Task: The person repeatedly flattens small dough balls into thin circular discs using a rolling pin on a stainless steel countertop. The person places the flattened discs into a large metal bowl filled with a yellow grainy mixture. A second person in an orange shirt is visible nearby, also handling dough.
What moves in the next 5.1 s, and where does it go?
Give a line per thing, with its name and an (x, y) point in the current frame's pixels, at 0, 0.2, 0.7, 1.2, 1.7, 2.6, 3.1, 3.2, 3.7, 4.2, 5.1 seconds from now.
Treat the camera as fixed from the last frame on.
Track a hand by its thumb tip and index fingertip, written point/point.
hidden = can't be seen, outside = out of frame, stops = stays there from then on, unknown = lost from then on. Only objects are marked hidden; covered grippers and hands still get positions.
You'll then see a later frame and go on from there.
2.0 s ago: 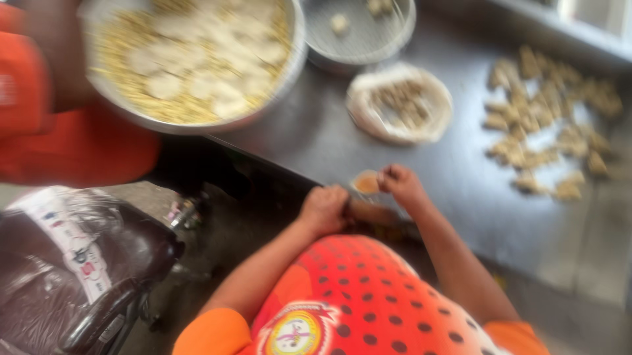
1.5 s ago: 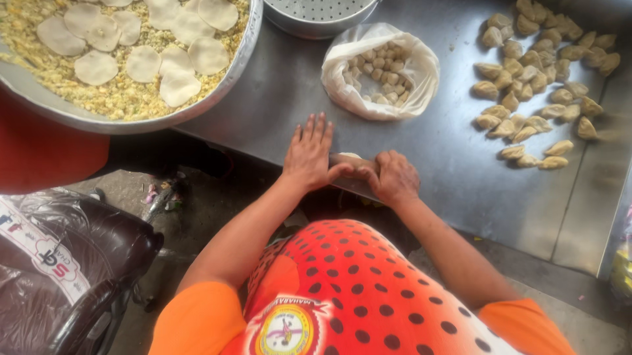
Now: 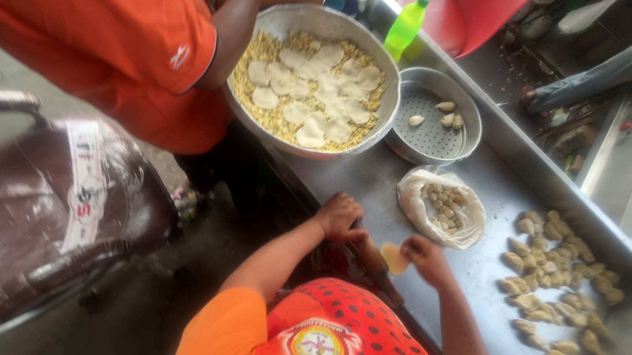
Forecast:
wooden rolling pin: (368, 251) (375, 245) (373, 245) (364, 246) (359, 240) (364, 278) (362, 278) (361, 280) (371, 278) (386, 261) (376, 282)
small piece of dough: (394, 258) (415, 203) (284, 137) stops
left hand: (367, 236)/(354, 220) (373, 225)/(361, 213) (368, 225)/(357, 215) (358, 225)/(347, 217) (353, 218)/(343, 209) (348, 282)/(345, 255) (345, 283)/(340, 256) (345, 284)/(340, 257) (355, 286)/(347, 260) (391, 258)/(386, 208) (358, 286)/(356, 264)
right hand: (403, 250)/(402, 248) (424, 199)/(424, 196) (347, 137)/(347, 133) (423, 222)/(427, 214) (419, 227)/(423, 224) (377, 259)/(377, 255) (354, 240)/(369, 213) (354, 239)/(371, 210) (401, 257)/(397, 259) (397, 267)/(407, 271) (386, 244)/(393, 237)

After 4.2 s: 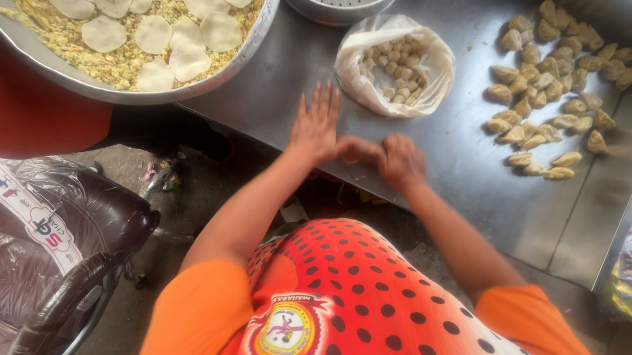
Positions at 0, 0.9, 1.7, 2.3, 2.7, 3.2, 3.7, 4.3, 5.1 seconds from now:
wooden rolling pin: (357, 150) (354, 177) (358, 160) (358, 146) (350, 172) (335, 167) (332, 147) (327, 158) (328, 153)
small piece of dough: (349, 153) (350, 151) (354, 152) (354, 152) (354, 152) (352, 151) (347, 149) (358, 153) (361, 148)
left hand: (359, 146)/(335, 92) (338, 188)/(327, 168) (353, 169)/(337, 130) (362, 133)/(334, 84) (338, 183)/(334, 152) (324, 176)/(316, 141) (327, 129)/(309, 118) (316, 134)/(304, 128) (315, 127)/(304, 123)
right hand: (372, 150)/(386, 148) (351, 133)/(356, 121) (375, 158)/(386, 154) (374, 143)/(387, 143) (367, 165)/(376, 166) (368, 128)/(371, 123) (372, 122)/(372, 122) (376, 152)/(383, 136) (374, 140)/(379, 136)

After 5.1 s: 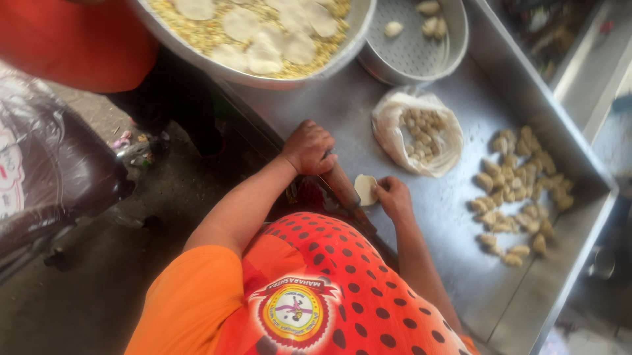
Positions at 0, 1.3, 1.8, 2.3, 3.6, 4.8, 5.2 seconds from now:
wooden rolling pin: (339, 183) (335, 184) (328, 178) (338, 171) (336, 204) (350, 202) (357, 182)
small piece of dough: (365, 189) hidden (225, 30) stops
small piece of dough: hidden hidden hidden (422, 139) hidden (348, 189) (348, 189)
left hand: (336, 157)/(327, 150) (327, 162)/(319, 154) (322, 155)/(312, 149) (337, 163)/(323, 140) (321, 211)/(318, 185) (348, 208)/(343, 156) (363, 175)/(361, 126)
right hand: (373, 186)/(378, 185) (412, 95)/(410, 92) (411, 141)/(419, 137) (421, 136)/(430, 129) (327, 169)/(341, 140) (358, 206)/(373, 204) (369, 183)/(378, 188)

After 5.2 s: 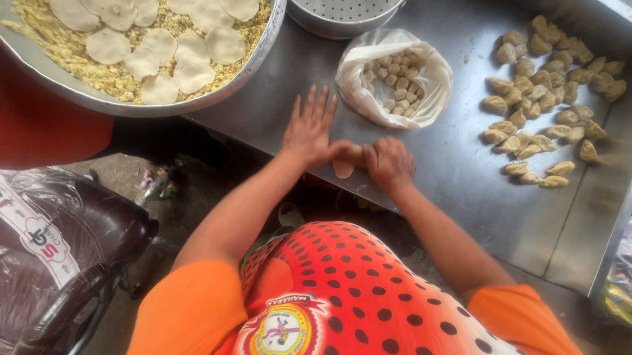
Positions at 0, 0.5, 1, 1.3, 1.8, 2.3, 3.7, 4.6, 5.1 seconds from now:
wooden rolling pin: (351, 154) (344, 185) (349, 189) (351, 168) (351, 175) (350, 166) (323, 146) (306, 148) (310, 140)
small piece of dough: (344, 166) (342, 158) (348, 162) (101, 78) stops
left hand: (351, 145)/(333, 94) (329, 196)/(320, 177) (329, 200)/(323, 181) (349, 179)/(333, 137) (348, 182)/(325, 137) (348, 174)/(331, 127) (316, 132)/(299, 121) (290, 136)/(276, 129) (295, 126)/(278, 118)
right hand: (364, 150)/(377, 151) (345, 142)/(348, 131) (366, 160)/(368, 158) (365, 172)/(378, 167) (359, 175)/(375, 170) (366, 165)/(377, 161) (167, 23)/(165, 17) (399, 105)/(402, 91) (402, 84)/(410, 71)

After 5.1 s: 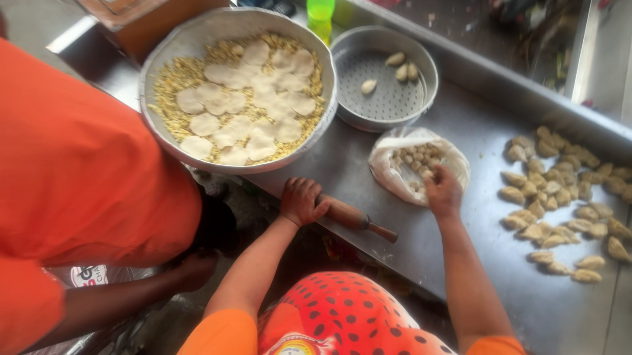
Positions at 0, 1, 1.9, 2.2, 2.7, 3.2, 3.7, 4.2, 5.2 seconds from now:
wooden rolling pin: (343, 213) (367, 258) (371, 263) (378, 242) (378, 246) (373, 253) (375, 265) (379, 241) (377, 238)
small piece of dough: (429, 176) (370, 235) (374, 233) (374, 233) (374, 233) (374, 233) (373, 239) (378, 226) (378, 226)
left hand: (332, 200)/(318, 192) (354, 266)/(346, 242) (358, 270)/(344, 255) (375, 249)/(359, 203) (377, 250)/(357, 206) (364, 263)/(360, 231) (355, 273)/(351, 252) (370, 250)/(361, 221) (373, 245)/(363, 205)
right hand: (426, 174)/(432, 164) (370, 235)/(370, 227) (382, 218)/(381, 211) (387, 250)/(399, 239) (386, 252)/(401, 248) (389, 249)/(399, 250) (382, 232)/(384, 228) (392, 248)/(403, 243) (389, 239)/(402, 241)

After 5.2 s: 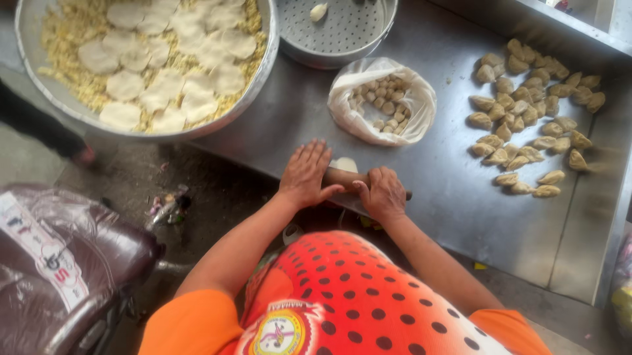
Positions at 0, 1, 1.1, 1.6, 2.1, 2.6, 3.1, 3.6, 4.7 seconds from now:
wooden rolling pin: (344, 180) (322, 173) (323, 167) (314, 160) (309, 170) (305, 162) (327, 182) (334, 199) (343, 173)
small piece of dough: (344, 166) (334, 148) (321, 119) (224, 44) (224, 44) (224, 44) (224, 44) (224, 44) hidden
left hand: (340, 189)/(326, 149) (313, 156)/(296, 149) (312, 150)/(296, 143) (300, 146)/(287, 142) (291, 156)/(279, 154) (287, 145)/(275, 143) (314, 189)/(305, 163) (321, 205)/(313, 180) (341, 165)/(323, 120)
right hand: (356, 180)/(370, 179) (341, 133)/(339, 130) (332, 105)/(328, 98) (298, 38)/(298, 40) (400, 98)/(403, 89) (386, 103)/(384, 100) (346, 150)/(344, 142) (328, 165)/(334, 153) (353, 170)/(368, 167)

